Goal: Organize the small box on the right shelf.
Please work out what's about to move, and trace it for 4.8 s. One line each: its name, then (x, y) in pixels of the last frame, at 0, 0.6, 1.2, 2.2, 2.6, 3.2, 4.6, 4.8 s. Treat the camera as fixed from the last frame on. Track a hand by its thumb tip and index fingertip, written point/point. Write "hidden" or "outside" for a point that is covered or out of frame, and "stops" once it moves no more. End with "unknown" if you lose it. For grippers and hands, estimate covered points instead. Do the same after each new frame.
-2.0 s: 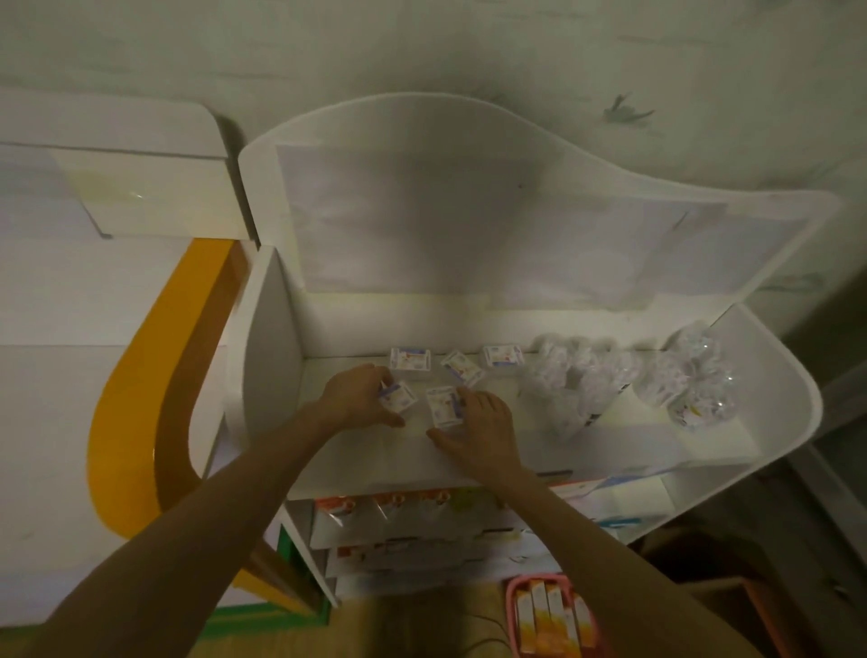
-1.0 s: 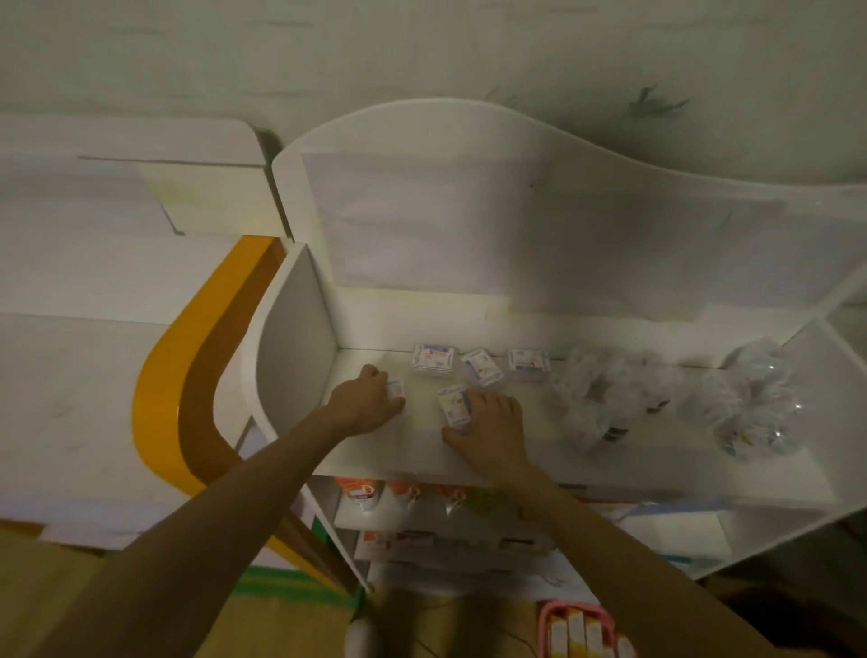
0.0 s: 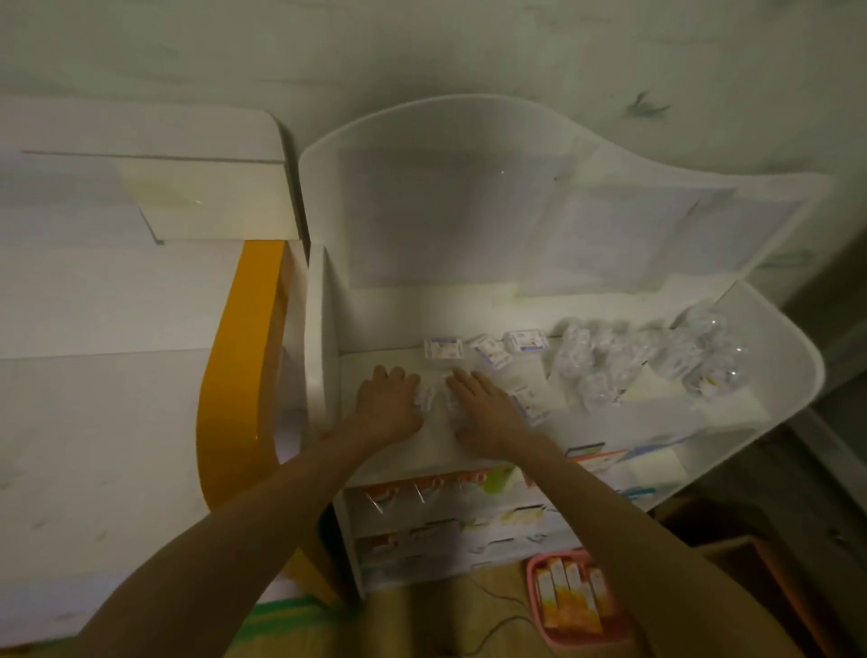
small clear box with white and blue label: (421, 397) (416, 410) (402, 428) hidden hidden hidden hidden hidden
small clear box with white and blue label: (454, 399) (454, 403) (448, 420) (455, 435) stops
small clear box with white and blue label: (528, 404) (528, 404) (528, 404) (507, 400) (470, 393) (430, 393) (403, 395) (404, 396)
small clear box with white and blue label: (490, 351) (490, 351) (490, 351) (490, 351) (490, 351) (490, 351) (483, 365) (476, 377)
left hand: (421, 414)/(415, 380) (434, 431)/(420, 384) (420, 439)/(414, 397) (425, 439)/(413, 399) (429, 428)/(412, 399) (425, 427)/(398, 383) stops
right hand: (458, 430)/(451, 376) (443, 423)/(457, 376) (442, 434)/(449, 399) (505, 423)/(511, 384) (467, 409)/(476, 367) (446, 408)/(439, 387) (492, 386)/(490, 369) (489, 398)/(481, 385)

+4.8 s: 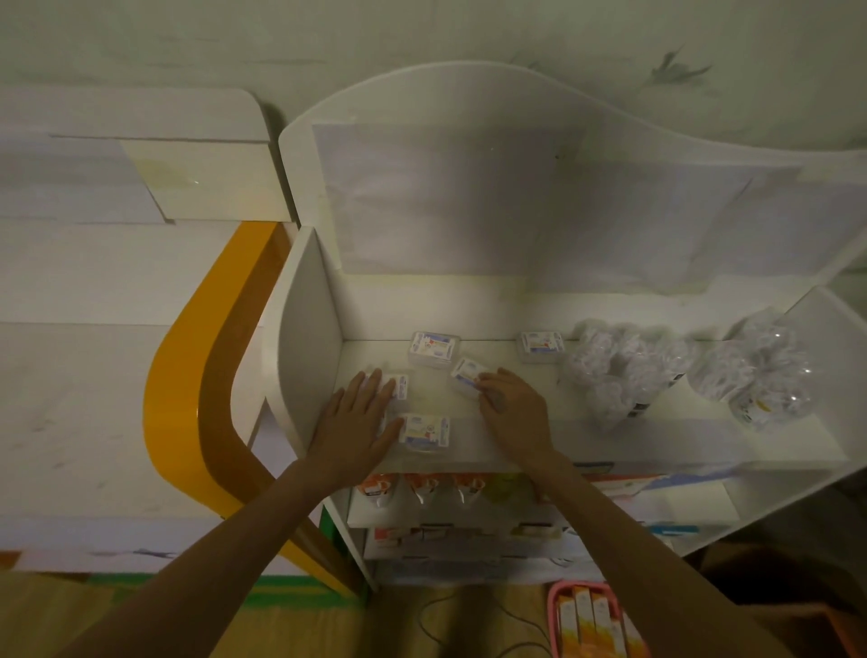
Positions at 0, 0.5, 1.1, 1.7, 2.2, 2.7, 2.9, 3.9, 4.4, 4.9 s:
small clear box with white and blue label: (392, 387) (386, 389) (351, 387) hidden hidden hidden hidden hidden hidden hidden
small clear box with white and blue label: (471, 374) (426, 395) (416, 392) stops
small clear box with white and blue label: (433, 347) (433, 347) (433, 347) (409, 340) (406, 345) (406, 349) (408, 350) (383, 353) stops
small clear box with white and blue label: (542, 342) (542, 342) (542, 342) (542, 342) (542, 342) (542, 342) (542, 342) (542, 342) (519, 345) (436, 354)
left hand: (399, 417)/(390, 378) (400, 418)/(382, 377) (402, 417)/(390, 375) (402, 403)/(387, 366) (404, 402)/(381, 364) stops
right hand: (485, 398)/(479, 384) (446, 407)/(431, 396) (444, 405)/(427, 396) (437, 371)/(428, 344) (434, 375)/(422, 361) (420, 372)/(412, 356) (419, 364)/(417, 354) (455, 365)/(461, 340) (493, 369)/(511, 350) (429, 381)/(428, 360)

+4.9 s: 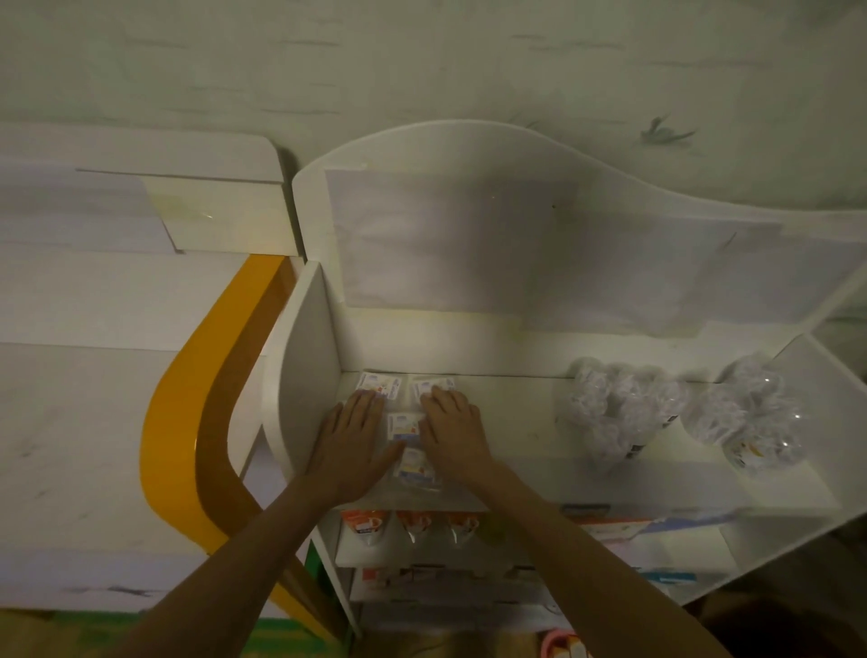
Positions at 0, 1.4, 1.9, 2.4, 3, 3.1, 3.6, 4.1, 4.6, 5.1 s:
small clear box with white and blue label: (417, 468) (407, 466) (402, 466) (396, 470) stops
small clear box with white and blue label: (379, 387) (363, 394) (363, 396) stops
small clear box with white and blue label: (433, 389) (410, 396) stops
left hand: (400, 437)/(378, 392) (389, 433)/(372, 394) (370, 420)/(369, 400) (370, 429)/(364, 406) (375, 443)/(363, 406) (373, 445)/(363, 407) (372, 440)/(365, 406) (372, 438)/(365, 408) (366, 436)/(362, 410) (373, 427)/(371, 402)
right hand: (426, 417)/(425, 395) (414, 422)/(413, 409) (417, 415)/(419, 403) (404, 436)/(407, 411) (396, 439)/(404, 410) (397, 438)/(403, 407) (397, 437)/(400, 406) (397, 440)/(400, 412) (397, 436)/(399, 411) (402, 423)/(404, 403)

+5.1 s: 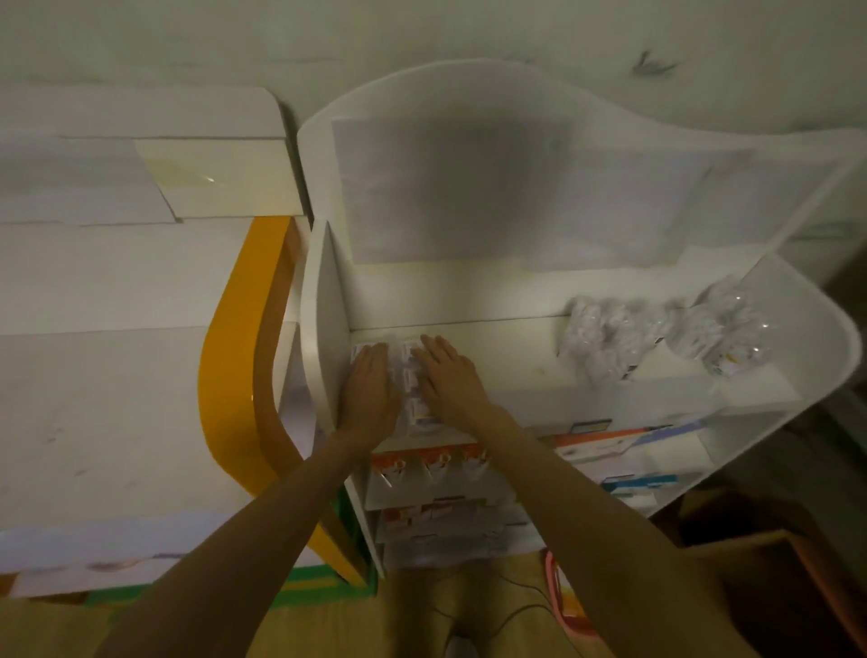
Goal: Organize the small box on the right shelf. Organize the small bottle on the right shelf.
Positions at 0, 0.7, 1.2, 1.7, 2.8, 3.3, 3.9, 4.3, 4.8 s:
small clear bottle with black label: (606, 368) (613, 360) (618, 354) (594, 369) (565, 387) stops
small clear bottle with black label: (627, 349) (630, 349) (631, 349) (623, 355) (590, 381) stops
small clear bottle with black label: (618, 322) (618, 322) (618, 322) (618, 322) (618, 322) (618, 322) (615, 321) (618, 328) (608, 340)
small clear bottle with black label: (584, 339) (584, 339) (584, 339) (584, 339) (584, 339) (584, 339) (599, 316) (572, 325) (538, 333)
left hand: (393, 376)/(388, 353) (532, 352)/(533, 335) (635, 375)/(622, 339) (599, 385)/(602, 346) (582, 385)/(566, 354) (577, 347)/(564, 336) (619, 329)/(584, 305) (586, 333)/(562, 307) (550, 346)/(543, 319)
right hand: (422, 368)/(418, 351) (619, 360)/(629, 335) (634, 359)/(643, 326) (628, 360)/(638, 325) (600, 373)/(594, 355) (616, 340)/(611, 341) (624, 326)/(631, 297) (625, 332)/(629, 306) (620, 346)/(617, 315)

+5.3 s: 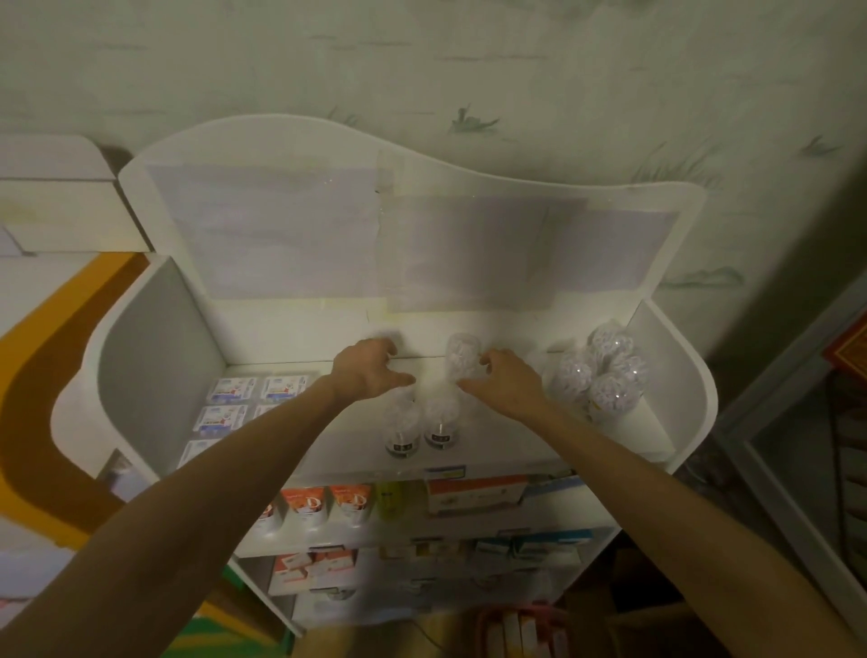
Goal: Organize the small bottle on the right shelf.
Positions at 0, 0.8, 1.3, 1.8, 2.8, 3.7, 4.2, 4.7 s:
small clear bottle with black label: (474, 380) (479, 388) (476, 406) (474, 411) (476, 425) (479, 432) stops
small clear bottle with black label: (463, 355) (463, 355) (463, 355) (463, 355) (463, 355) (463, 355) (461, 361) (439, 369)
left hand: (415, 377)/(392, 351) (420, 380)/(395, 338) (411, 388)/(398, 350) (423, 380)/(420, 371) (440, 405)/(431, 413) (443, 396)/(440, 384) (404, 374)/(398, 356) (399, 374)/(397, 352)
right hand: (458, 379)/(481, 358) (466, 389)/(481, 365) (484, 409)/(468, 382) (473, 394)/(467, 374) (479, 404)/(471, 388) (483, 391)/(479, 384) (464, 361)/(461, 336) (439, 358)/(447, 346)

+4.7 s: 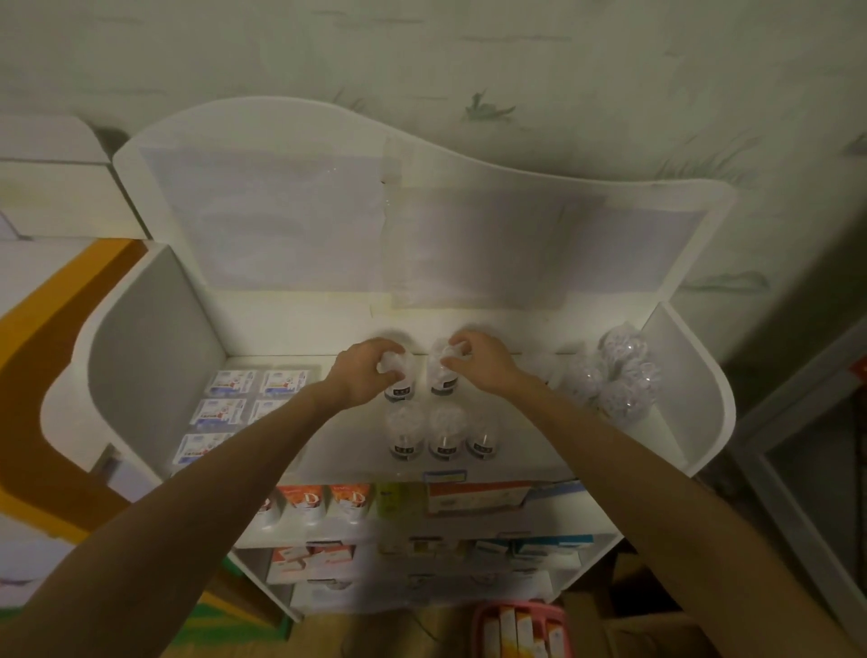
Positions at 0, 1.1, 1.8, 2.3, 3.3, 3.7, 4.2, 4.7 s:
small clear bottle with black label: (397, 376) (404, 383) (402, 380) (401, 379) (414, 390) (424, 388) stops
small clear bottle with black label: (443, 369) (440, 386) (442, 385) (440, 385) (448, 391) stops
left hand: (401, 373)/(400, 350) (406, 368)/(405, 357) (405, 385)/(401, 354) (403, 392)/(404, 360) (415, 380)/(414, 369) (417, 371)/(415, 358) (437, 385)/(432, 374) (438, 379)/(435, 369)
right hand: (443, 358)/(452, 345) (435, 374)/(455, 363) (441, 371)/(459, 358) (437, 372)/(457, 360) (444, 380)/(463, 381) (443, 362)/(462, 362) (452, 387)/(457, 374) (473, 366)/(477, 355)

